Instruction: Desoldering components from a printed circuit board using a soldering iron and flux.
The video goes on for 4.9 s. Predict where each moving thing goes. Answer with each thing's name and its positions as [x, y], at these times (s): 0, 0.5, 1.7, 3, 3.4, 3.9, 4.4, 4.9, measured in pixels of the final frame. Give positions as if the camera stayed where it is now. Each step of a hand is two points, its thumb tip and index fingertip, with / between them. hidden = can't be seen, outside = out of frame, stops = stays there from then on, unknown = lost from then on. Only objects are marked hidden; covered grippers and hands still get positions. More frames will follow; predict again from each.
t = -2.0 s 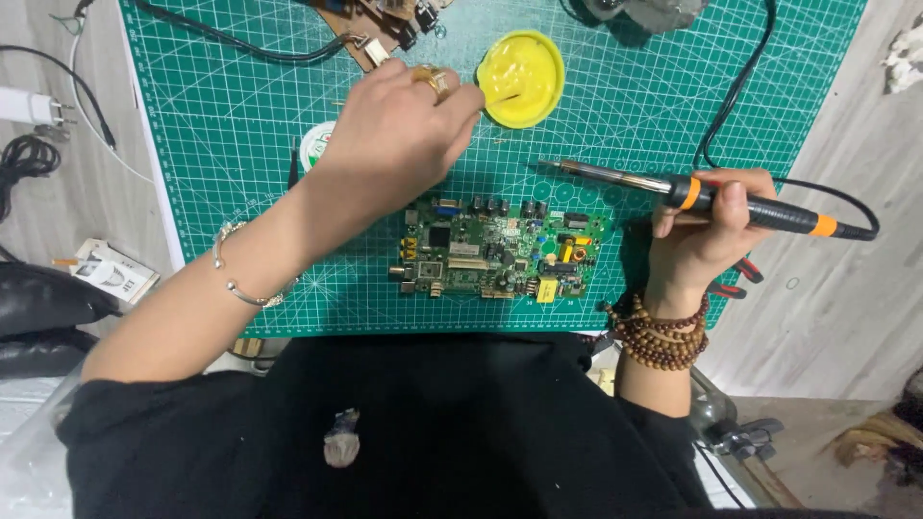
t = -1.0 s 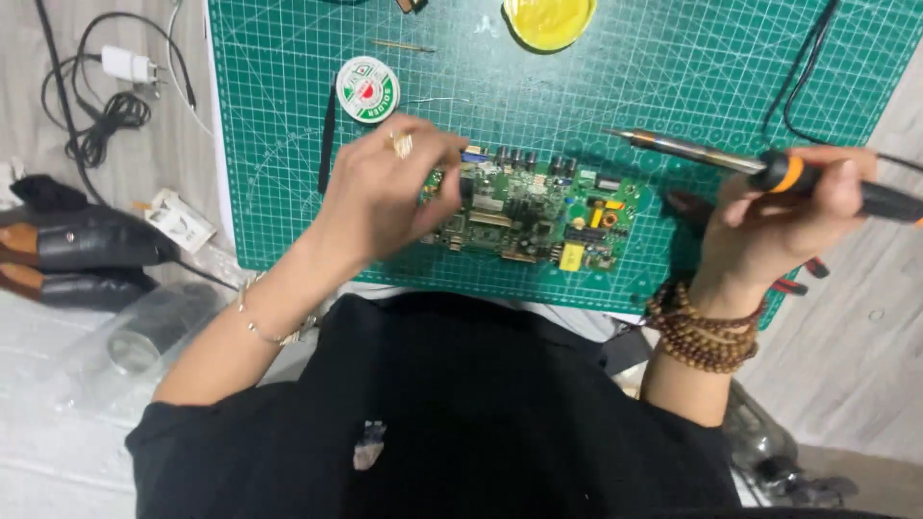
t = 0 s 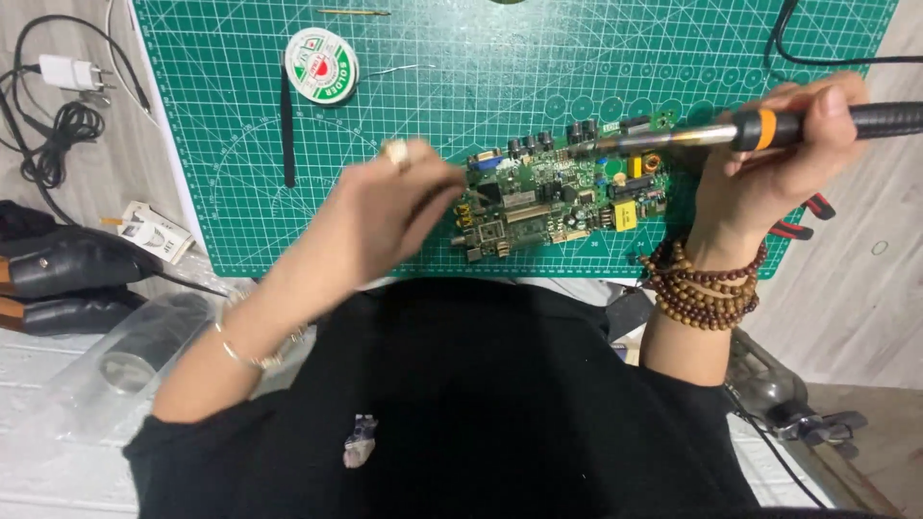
black and orange soldering iron: [772, 128] [703, 154] [687, 158] [774, 127] [790, 115] [807, 126] [797, 144] [650, 204]
green circuit board: [562, 192] [562, 192] [562, 192] [562, 192] [562, 192] [562, 192] [552, 177] [561, 126]
thin flux applicator stick: hidden [514, 159] [516, 164] [509, 18] outside outside stops
left hand: [456, 191]/[459, 188] [480, 133]/[479, 137] [487, 119]/[476, 123] [476, 23]/[482, 10] outside [488, 91]/[482, 24] [493, 243]/[499, 139] [513, 212]/[490, 106]
right hand: [836, 101]/[798, 114] [744, 125]/[728, 129] [706, 132]/[702, 131] [833, 116]/[786, 112] [842, 103]/[804, 104] [869, 110]/[829, 111] [834, 148]/[805, 126] [679, 203]/[664, 192]

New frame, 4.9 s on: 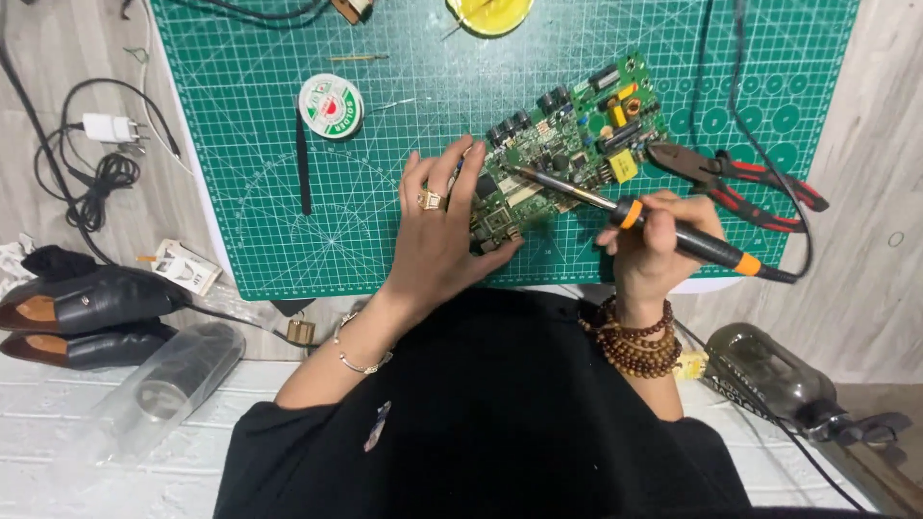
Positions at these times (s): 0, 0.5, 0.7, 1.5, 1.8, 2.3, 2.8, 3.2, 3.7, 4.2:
right hand: [669, 216]/[656, 207] [687, 205]/[669, 201] [669, 203]/[663, 207] [667, 202]/[661, 206] [662, 203]/[659, 204] [666, 208]/[662, 209] [662, 207]/[660, 212] [655, 206]/[654, 205] stops

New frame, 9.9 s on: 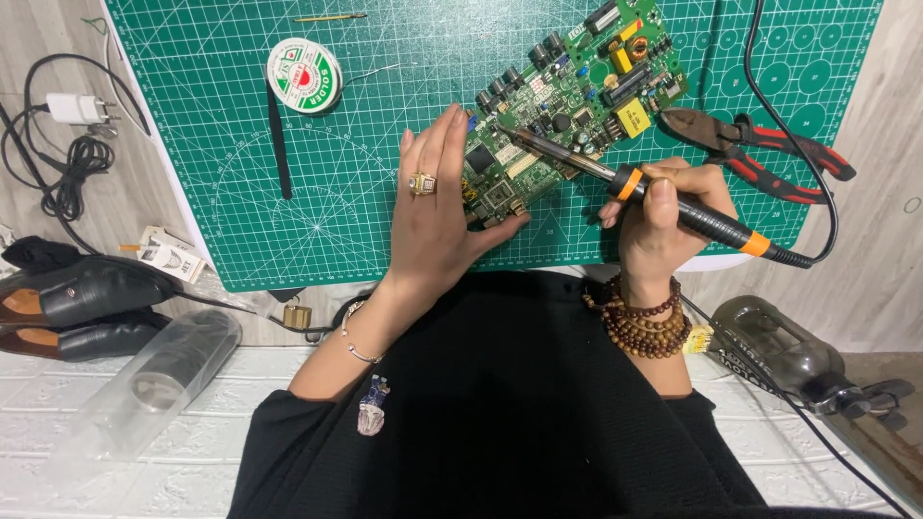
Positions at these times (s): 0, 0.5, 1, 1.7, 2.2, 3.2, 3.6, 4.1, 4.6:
black and orange soldering iron: [643, 190] [644, 189] [642, 189] [644, 189] [642, 190] [642, 201] [628, 205] [616, 210] [613, 218]
green circuit board: [568, 111] [568, 109] [567, 109] [569, 110] [569, 109] [570, 107] [562, 92] stops
left hand: [529, 211]/[465, 123] [530, 211]/[465, 123] [529, 212]/[465, 120] [530, 212]/[462, 113] [530, 212]/[462, 113] [536, 208]/[464, 115] [553, 180]/[462, 110] stops
right hand: [664, 182]/[660, 184] [665, 182]/[663, 183] [663, 179]/[663, 187] [666, 181]/[665, 188] [664, 182]/[664, 189] [661, 194]/[657, 188] [643, 199]/[644, 189] [622, 208]/[629, 192] [614, 218]/[626, 203]

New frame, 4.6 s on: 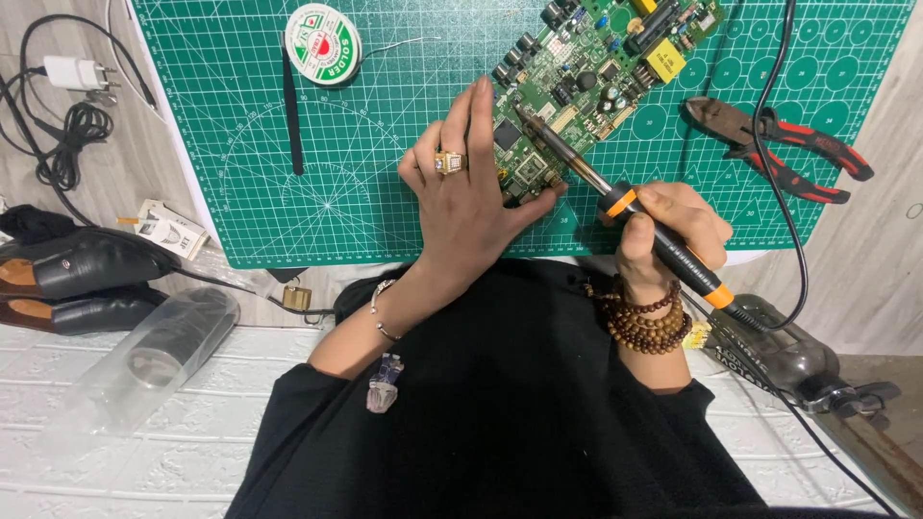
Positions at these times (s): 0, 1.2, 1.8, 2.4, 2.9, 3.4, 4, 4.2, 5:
black and orange soldering iron: [632, 212] [627, 216] [628, 214] [629, 212] [629, 211] [628, 211] [606, 227] [608, 226] [649, 195]
right hand: [633, 212]/[645, 198] [626, 214]/[641, 204] [627, 214]/[643, 199] [629, 211]/[643, 198] [628, 209]/[642, 196] [629, 212]/[643, 198] [600, 224]/[611, 214] [601, 229]/[613, 215] [663, 192]/[665, 181]

